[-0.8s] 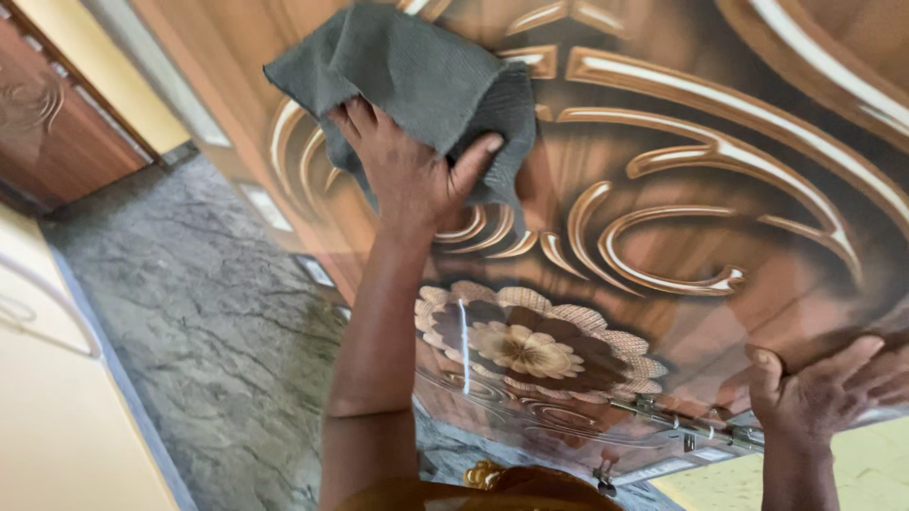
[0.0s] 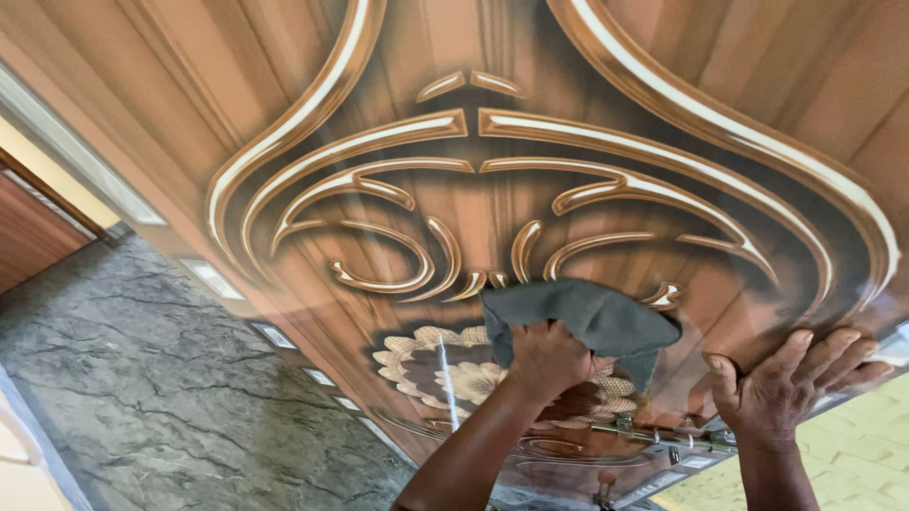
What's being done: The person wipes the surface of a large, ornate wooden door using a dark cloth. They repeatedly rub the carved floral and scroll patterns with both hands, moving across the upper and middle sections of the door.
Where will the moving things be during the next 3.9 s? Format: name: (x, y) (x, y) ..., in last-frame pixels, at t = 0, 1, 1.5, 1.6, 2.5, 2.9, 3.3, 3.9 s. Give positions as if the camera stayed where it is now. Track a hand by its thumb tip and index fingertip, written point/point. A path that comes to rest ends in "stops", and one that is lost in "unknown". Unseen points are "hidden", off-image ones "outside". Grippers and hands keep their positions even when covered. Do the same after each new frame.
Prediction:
dark grey cloth: (582, 319) (397, 264) (725, 143) (816, 171) (811, 407) outside outside (660, 139)
left hand: (620, 353)/(605, 299) (466, 277)/(415, 250) (826, 191)/(722, 112) (881, 250)/(810, 171) (748, 454)/(767, 427) (677, 379)/(676, 348) (682, 382)/(685, 357) (677, 378)/(681, 351)
right hand: (714, 358)/(802, 333) (703, 369)/(788, 341) (719, 382)/(801, 357) (728, 390)/(798, 361) (782, 439)/(793, 404) (827, 350)/outside outside (675, 175)/(727, 99)

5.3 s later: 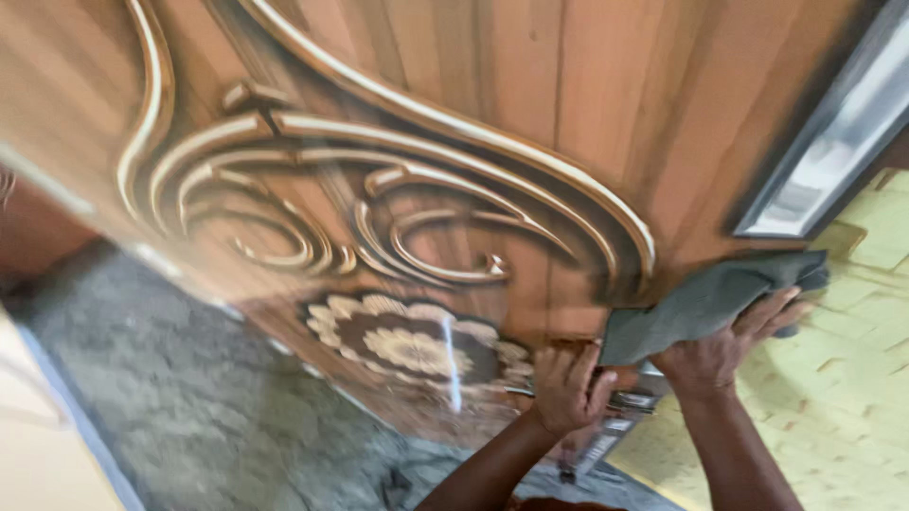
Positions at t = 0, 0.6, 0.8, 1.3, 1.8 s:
dark grey cloth: (703, 301) (686, 332) (673, 340) (651, 494) outside
ornate wooden door with floral and scroll pattern: (384, 263) (427, 252) (410, 262) (394, 305) (345, 426)
left hand: (608, 376)/(595, 343) (587, 346)/(574, 338) (584, 368)/(567, 353) (539, 451)/(507, 424) outside
right hand: (639, 308)/(702, 264) (659, 317)/(693, 284) (653, 334)/(677, 307) (584, 490)/(596, 448) outside

